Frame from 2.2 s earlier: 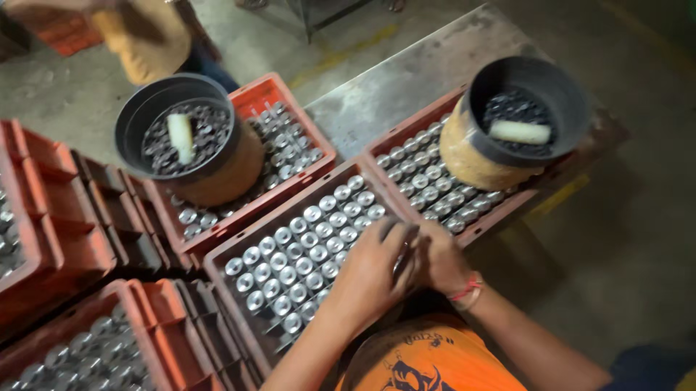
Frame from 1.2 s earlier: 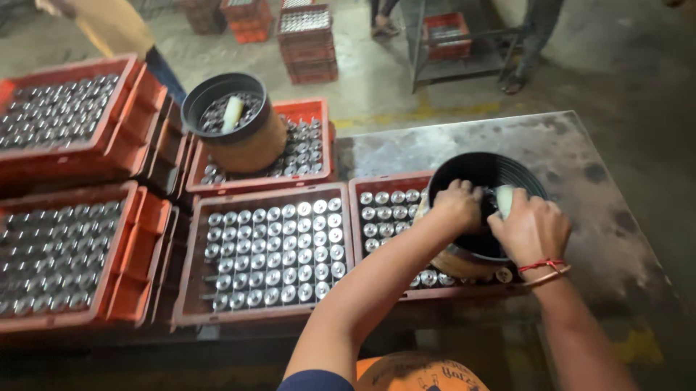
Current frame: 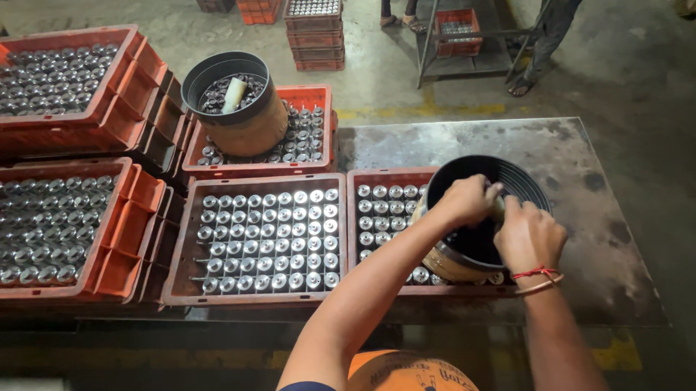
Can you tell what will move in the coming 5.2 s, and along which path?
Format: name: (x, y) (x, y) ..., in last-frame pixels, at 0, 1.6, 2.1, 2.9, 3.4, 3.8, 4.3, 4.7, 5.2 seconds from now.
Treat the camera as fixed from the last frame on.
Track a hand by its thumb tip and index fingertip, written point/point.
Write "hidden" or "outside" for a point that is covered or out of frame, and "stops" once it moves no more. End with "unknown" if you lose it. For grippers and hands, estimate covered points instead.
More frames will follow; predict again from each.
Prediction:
white plastic cylinder: (498, 204) (461, 213) stops
handful of small dark metal parts: hidden (282, 315) (234, 322) (270, 284) (266, 281) (274, 283) (268, 299) (270, 296) (268, 293)
left hand: (504, 183)/(489, 191) (288, 282)/(293, 300) (241, 293)/(242, 309) (277, 278)/(278, 287) (271, 282)/(276, 284) (272, 291)/(274, 289) (268, 299)/(269, 304) (278, 284)/(281, 300) (279, 279)/(273, 304)
right hand: (513, 217)/(511, 209) (438, 251)/(443, 243) (305, 223)/(307, 214) (303, 213)/(303, 214) (259, 266)/(268, 255) (260, 284)/(267, 275) (309, 208)/(308, 204) (289, 220)/(296, 210) (298, 254)/(302, 244)

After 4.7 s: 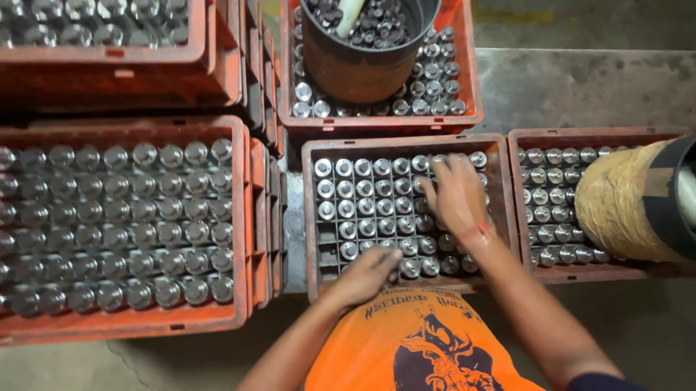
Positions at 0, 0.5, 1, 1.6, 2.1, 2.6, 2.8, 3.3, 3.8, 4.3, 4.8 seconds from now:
handful of small dark metal parts: (390, 267) (397, 268) (392, 271) (388, 271) (389, 273) (372, 279) (372, 280) (371, 278) (371, 274) (371, 274) (392, 297)
left hand: (401, 255)/(401, 269) (412, 254)/(403, 279) (405, 256)/(394, 275) (404, 256)/(402, 278) (397, 256)/(399, 276) (380, 260)/(385, 269) (381, 260)/(385, 271) (379, 261)/(384, 268) (378, 253)/(385, 263) (377, 250)/(384, 261) (386, 269)/(402, 285)
right hand: (418, 184)/(425, 170) (431, 224)/(434, 211) (432, 207)/(429, 206) (420, 233)/(420, 213) (416, 239)/(412, 229) (419, 249)/(406, 243) (417, 242)/(405, 238) (424, 233)/(421, 217) (404, 227)/(412, 221) (420, 235)/(417, 232) (407, 297)/(401, 279)

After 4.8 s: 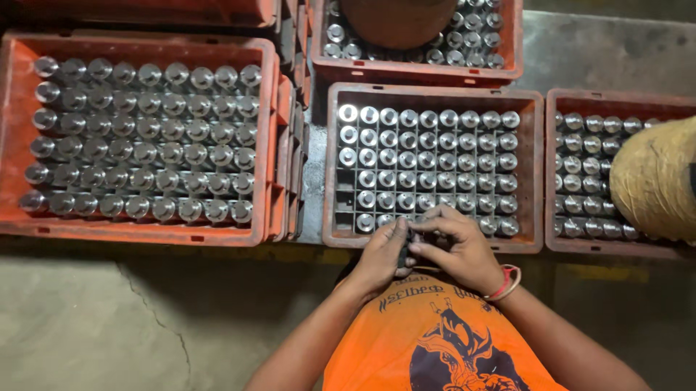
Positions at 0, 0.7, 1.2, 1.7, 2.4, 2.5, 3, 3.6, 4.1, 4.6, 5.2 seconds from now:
handful of small dark metal parts: (405, 248) (406, 279) (403, 287) (403, 247) (394, 236) (395, 237) (414, 240) (400, 247) (420, 242) (411, 237) (408, 229)
left hand: (402, 219)/(416, 237) (402, 252)/(414, 266) (409, 267)/(419, 274) (416, 234)/(417, 238) (400, 214)/(410, 221) (401, 219)/(410, 221) (423, 226)/(427, 220) (408, 236)/(417, 238) (431, 226)/(431, 247) (426, 210)/(416, 241) (418, 199)/(408, 235)
right hand: (420, 245)/(416, 228) (421, 270)/(412, 259) (428, 205)/(434, 200) (423, 208)/(430, 191) (440, 233)/(442, 221) (438, 236)/(438, 229) (435, 238)/(432, 223) (449, 236)/(459, 227) (440, 242)/(441, 222) (462, 210)/(465, 201) (438, 217)/(444, 201)

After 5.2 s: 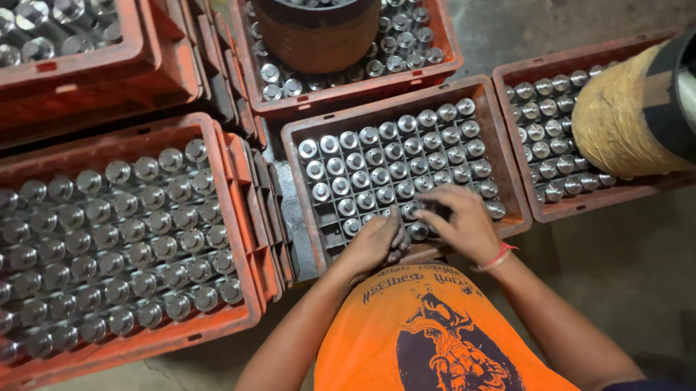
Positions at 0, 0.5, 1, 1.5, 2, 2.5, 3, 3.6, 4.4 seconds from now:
handful of small dark metal parts: (396, 240) (398, 243) (397, 234) (406, 237) (395, 237) (399, 227) (400, 226) (400, 222) (395, 206)
left hand: (396, 208)/(398, 246) (401, 216)/(406, 241) (403, 221)/(409, 223) (418, 227)/(417, 236) (403, 230)/(413, 229) (406, 205)/(406, 217) (398, 204)/(411, 214) (398, 197)/(408, 204) (395, 184)/(404, 194)
right hand: (421, 221)/(421, 203) (426, 194)/(426, 183) (421, 191)/(425, 181) (424, 229)/(423, 216) (438, 182)/(450, 176) (413, 225)/(414, 207) (436, 170)/(440, 158) (412, 210)/(408, 191) (404, 199)/(397, 186)

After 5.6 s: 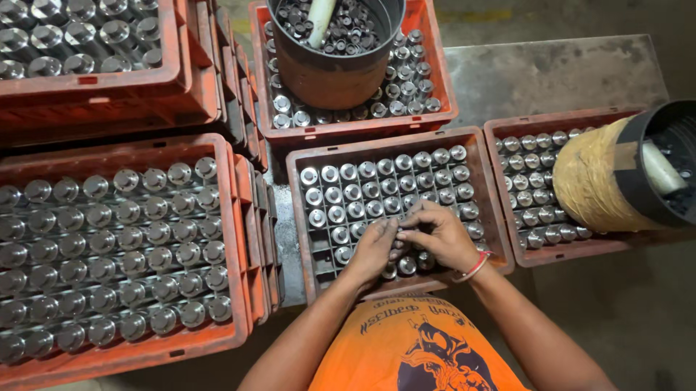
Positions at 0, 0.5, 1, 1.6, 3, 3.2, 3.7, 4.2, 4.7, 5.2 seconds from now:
handful of small dark metal parts: (395, 243) (389, 236) (370, 249) (370, 245) (383, 250) (388, 242) (391, 253) (395, 243) (401, 262) (393, 238)
left hand: (395, 219)/(407, 233) (388, 221)/(400, 218) (376, 234)/(374, 228) (374, 230)/(376, 227) (385, 229)/(388, 245) (396, 223)/(396, 241) (390, 237)/(401, 238) (402, 228)/(398, 207) (404, 251)/(414, 249) (406, 227)/(408, 231)
right hand: (402, 237)/(403, 227) (432, 156)/(433, 150) (402, 201)/(400, 192) (396, 184)/(398, 184) (401, 248)/(392, 227) (407, 246)/(402, 229) (429, 157)/(436, 152) (417, 205)/(419, 187) (437, 181)/(435, 169) (429, 182)/(437, 168)

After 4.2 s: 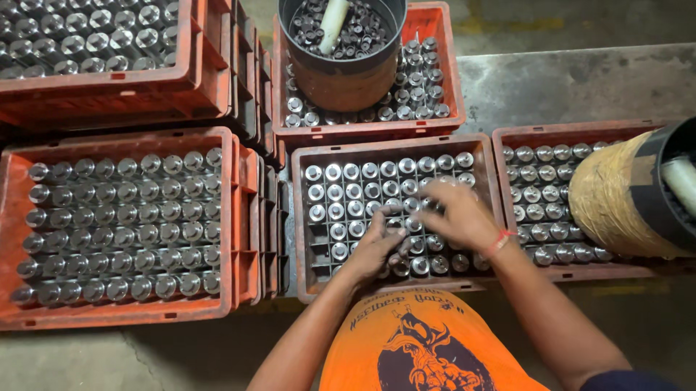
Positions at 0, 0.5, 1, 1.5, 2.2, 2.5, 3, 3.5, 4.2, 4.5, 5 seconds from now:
handful of small dark metal parts: (397, 247) (405, 267) (396, 242) (406, 258) (403, 250) (416, 266) (397, 268) (396, 262) (397, 271) (384, 268) (387, 264)
left hand: (405, 232)/(403, 212) (408, 256)/(419, 256) (410, 232)/(413, 236) (410, 245)/(417, 251) (415, 245)/(412, 242) (425, 261)/(420, 257) (404, 254)/(410, 258) (407, 251)/(408, 257) (401, 249)/(403, 261) (386, 251)/(391, 255) (394, 253)/(393, 252)
right hand: (419, 209)/(422, 192) (446, 188)/(445, 177) (436, 189)/(446, 175) (440, 223)/(442, 210) (431, 233)/(436, 209) (430, 268)/(425, 256) (453, 220)/(455, 212) (449, 229)/(455, 224) (442, 255)/(442, 240) (438, 250)/(443, 241) (437, 250)/(442, 244)

